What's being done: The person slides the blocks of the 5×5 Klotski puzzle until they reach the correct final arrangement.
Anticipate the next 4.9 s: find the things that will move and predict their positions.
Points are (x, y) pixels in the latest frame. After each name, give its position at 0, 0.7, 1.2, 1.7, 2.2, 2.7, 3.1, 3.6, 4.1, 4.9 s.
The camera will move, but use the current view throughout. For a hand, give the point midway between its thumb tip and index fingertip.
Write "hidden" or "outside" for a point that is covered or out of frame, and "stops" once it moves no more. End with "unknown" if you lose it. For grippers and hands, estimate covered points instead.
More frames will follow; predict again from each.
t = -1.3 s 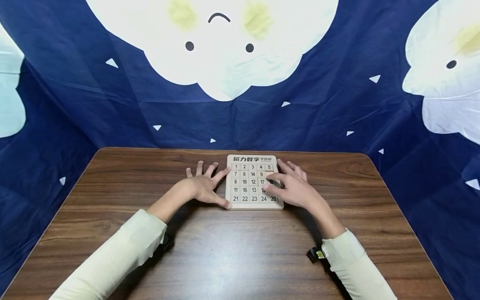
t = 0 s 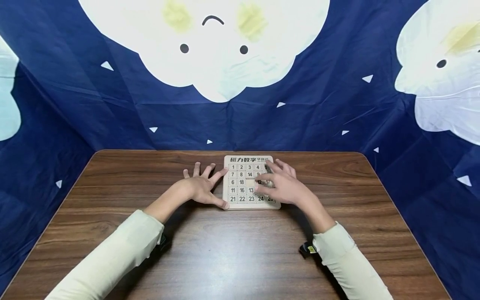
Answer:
right hand: (249, 185) (237, 183) (228, 183) (227, 189) (233, 179) (262, 180) (251, 191) (227, 200) (237, 190) (232, 201)

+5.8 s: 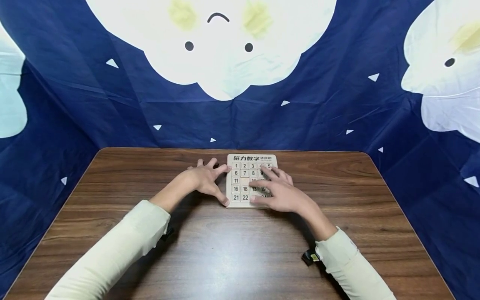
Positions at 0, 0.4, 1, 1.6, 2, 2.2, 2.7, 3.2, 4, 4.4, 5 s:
number 13 tile: (254, 189) (254, 189) (254, 189) (257, 189) (263, 189) hidden hidden hidden (262, 183) stops
number 14 tile: (253, 181) (246, 181) (245, 181) (245, 181) (245, 181) (245, 181) (246, 189) (250, 190) stops
number 18 tile: (245, 189) (245, 189) (245, 189) (245, 189) (245, 189) (253, 188) (254, 188) (254, 188) (254, 188) (263, 189) (264, 184)
right hand: (244, 193) (242, 190) (252, 191) (251, 194) (249, 193) (245, 195) (241, 197) (246, 188) (250, 191) (253, 191) (255, 190)

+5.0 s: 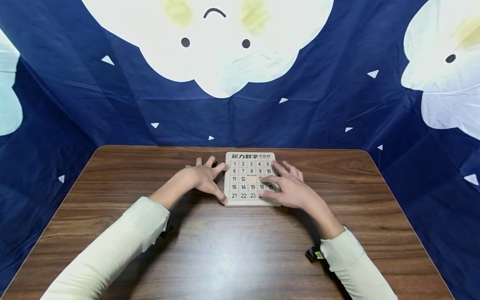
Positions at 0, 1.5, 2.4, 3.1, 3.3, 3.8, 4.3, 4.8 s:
number 13 tile: (260, 178) (252, 179) (252, 179) (252, 179) (252, 179) (252, 179) (243, 179) (243, 179)
number 14 tile: (243, 187) (243, 187) (243, 187) (243, 187) (243, 187) (243, 187) (252, 188) (252, 179)
right hand: (253, 188) (251, 194) (234, 198) (225, 199) (233, 189) (242, 185) (244, 193) (252, 194)

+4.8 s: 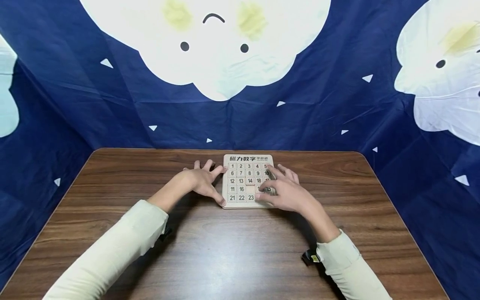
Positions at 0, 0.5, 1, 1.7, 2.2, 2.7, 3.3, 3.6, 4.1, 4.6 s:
number 18 tile: (259, 181) (259, 180) (259, 189) (260, 189) (260, 189) (262, 188) (269, 189) stops
right hand: (250, 195) (255, 186) (254, 196) (261, 192) (261, 196) (255, 195) (249, 194) (247, 190) (236, 189) (227, 189)

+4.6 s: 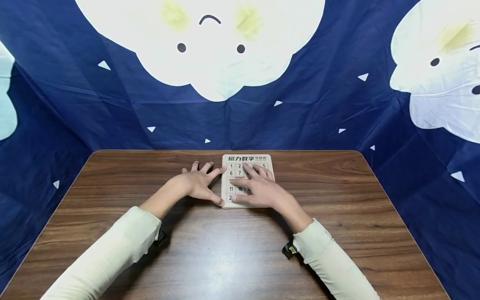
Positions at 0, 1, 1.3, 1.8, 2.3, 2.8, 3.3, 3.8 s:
number 19 tile: (249, 189) (249, 189) (249, 189) (248, 189) (245, 188) (238, 193) stops
right hand: (226, 189) (243, 186) (259, 188) (232, 201) (238, 199) (245, 198) (252, 203) (245, 205)

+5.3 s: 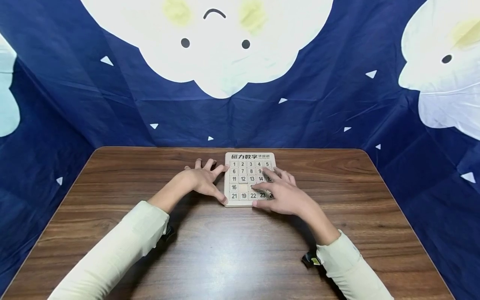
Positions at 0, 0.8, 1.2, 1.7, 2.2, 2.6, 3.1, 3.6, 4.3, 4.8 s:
right hand: (245, 198) (258, 197) (251, 206) (249, 198) (261, 201) (259, 203) (247, 196) (243, 200) (230, 198) (230, 196)

